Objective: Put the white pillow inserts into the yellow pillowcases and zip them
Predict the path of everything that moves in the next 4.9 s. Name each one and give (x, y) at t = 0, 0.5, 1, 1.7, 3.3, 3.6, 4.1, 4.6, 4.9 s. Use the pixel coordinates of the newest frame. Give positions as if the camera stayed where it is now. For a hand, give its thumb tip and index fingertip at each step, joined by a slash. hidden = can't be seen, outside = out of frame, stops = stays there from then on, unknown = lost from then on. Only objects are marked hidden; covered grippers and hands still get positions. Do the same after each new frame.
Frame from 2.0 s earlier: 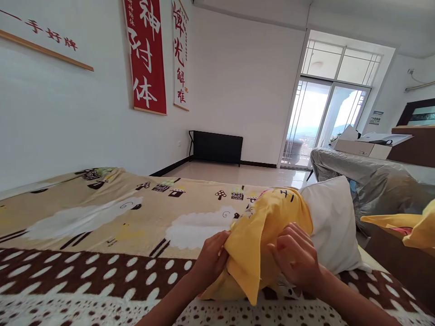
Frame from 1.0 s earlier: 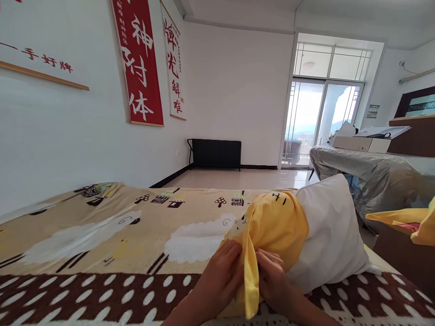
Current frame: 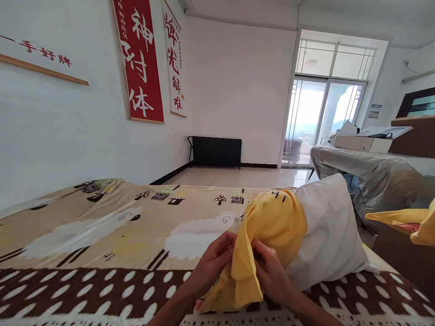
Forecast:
yellow pillowcase with carrot and rabbit print: (262, 239) (265, 238) (265, 240) (259, 239) (255, 259) stops
left hand: (237, 249)/(237, 249) (242, 258)/(246, 264) (241, 259)/(239, 263) (221, 238)/(224, 235) unknown
right hand: (246, 260)/(249, 264) (244, 265)/(247, 270) (245, 272)/(248, 275) (259, 259)/(262, 265) (227, 230)/(223, 229) (229, 233)/(225, 235) (228, 237)/(223, 238) (217, 243)/(218, 238) (224, 226)/(225, 225)

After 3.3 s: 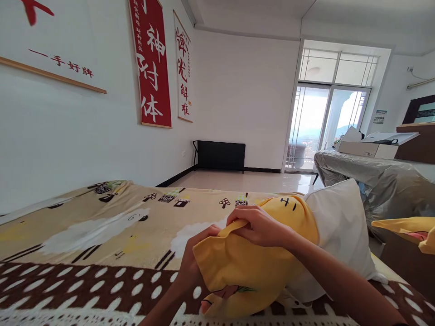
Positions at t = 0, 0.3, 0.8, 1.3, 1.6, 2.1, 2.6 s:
right hand: (235, 229)/(231, 228) (237, 232)/(233, 233) (236, 235)/(232, 236) (227, 240)/(227, 236) (232, 225)/(233, 224) (230, 229)/(229, 229) (241, 230)/(243, 226)

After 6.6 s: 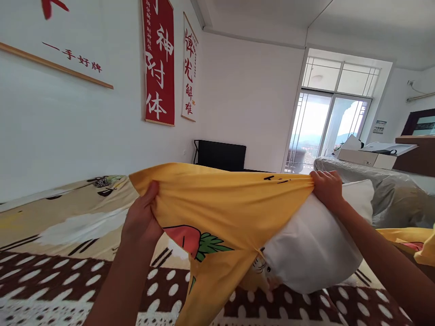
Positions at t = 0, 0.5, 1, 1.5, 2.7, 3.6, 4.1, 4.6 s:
yellow pillowcase with carrot and rabbit print: (221, 217) (245, 224) (250, 235) (257, 236) (272, 226) (268, 230) (274, 231) (281, 224)
white pillow insert: (313, 243) (317, 248) (339, 248) (339, 248) (339, 248) (339, 248) (355, 246) (360, 243)
left hand: (159, 182)/(167, 172) (202, 195)/(201, 195) (216, 194)/(211, 198) (228, 215)/(223, 209) (229, 220)/(232, 219) (234, 236)/(237, 238) (235, 232)/(233, 230) (239, 232)/(242, 226)
right hand: (314, 180)/(312, 182) (313, 204)/(308, 200) (251, 211)/(242, 189) (224, 193)/(228, 198) (242, 179)/(242, 180) (242, 189)/(238, 183) (235, 194)/(233, 195) (249, 178)/(246, 176)

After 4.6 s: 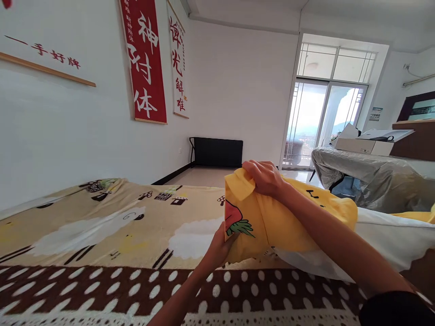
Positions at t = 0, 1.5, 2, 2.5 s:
yellow pillowcase with carrot and rabbit print: (282, 219) (271, 104) (300, 97) (284, 198)
white pillow insert: (370, 240) (283, 218) (322, 213) outside
left hand: (239, 230)/(242, 223) (217, 17)/(185, 43) (267, 16)/(244, 42) (226, 243)/(214, 254)
right hand: (246, 174)/(242, 172) (380, 65)/(371, 76) unknown

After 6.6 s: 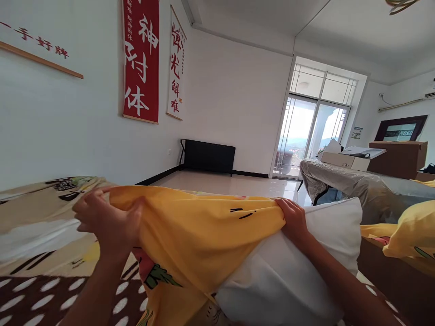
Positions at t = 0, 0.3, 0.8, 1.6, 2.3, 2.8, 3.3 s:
yellow pillowcase with carrot and rabbit print: (197, 240) (197, 241) (202, 240) (208, 252) (243, 190) (244, 233) (251, 215)
white pillow insert: (289, 267) (301, 265) (294, 264) (296, 270) (338, 200) (283, 290) (248, 280)
left hand: (146, 198)/(117, 193) (276, 271)/(280, 253) (253, 244)/(258, 230) (251, 233)/(244, 223) (241, 182)/(244, 177) (207, 251)/(205, 261) unknown
right hand: (279, 211)/(273, 208) (275, 208)/(268, 200) (269, 222)/(258, 218) (282, 233)/(271, 208) (284, 176)/(282, 175) (284, 213)/(287, 207) (284, 238)/(289, 231)

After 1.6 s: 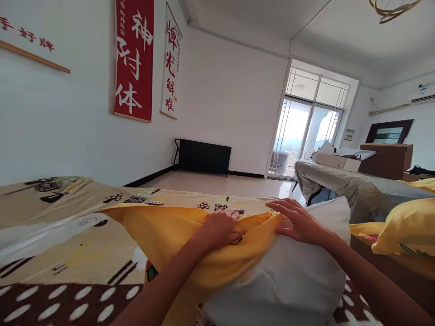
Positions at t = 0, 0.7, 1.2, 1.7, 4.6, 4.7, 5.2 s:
yellow pillowcase with carrot and rabbit print: (200, 254) (237, 191) (238, 234) (246, 216) (241, 253) (240, 253) (243, 256)
white pillow insert: (289, 270) (330, 201) (276, 290) (242, 281) (273, 298) stops
left hand: (244, 233)/(237, 223) (235, 182)/(238, 177) (200, 253)/(198, 262) unknown
right hand: (275, 233)/(264, 208) (278, 177)/(276, 175) (278, 213)/(281, 207) (278, 238)/(282, 231) unknown

